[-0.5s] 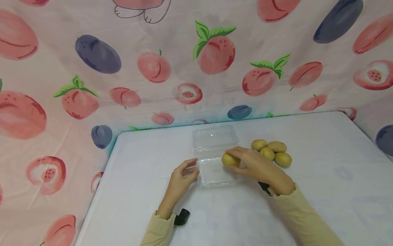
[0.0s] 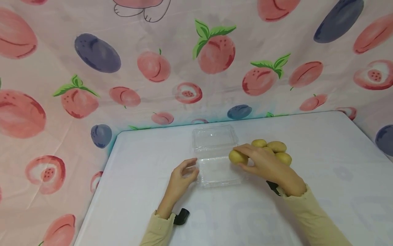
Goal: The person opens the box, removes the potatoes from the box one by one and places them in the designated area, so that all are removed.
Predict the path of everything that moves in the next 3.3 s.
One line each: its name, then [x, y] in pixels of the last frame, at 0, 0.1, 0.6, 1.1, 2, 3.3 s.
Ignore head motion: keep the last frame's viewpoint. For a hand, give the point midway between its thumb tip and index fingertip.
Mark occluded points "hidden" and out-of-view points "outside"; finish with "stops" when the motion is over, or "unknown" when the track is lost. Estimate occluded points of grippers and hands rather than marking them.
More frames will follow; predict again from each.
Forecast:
yellow potato: [238, 157] [240, 157] [247, 156] [254, 156] [259, 163] [260, 164]
right hand: [237, 157] [238, 157] [246, 156] [253, 157] [258, 163] [257, 162]

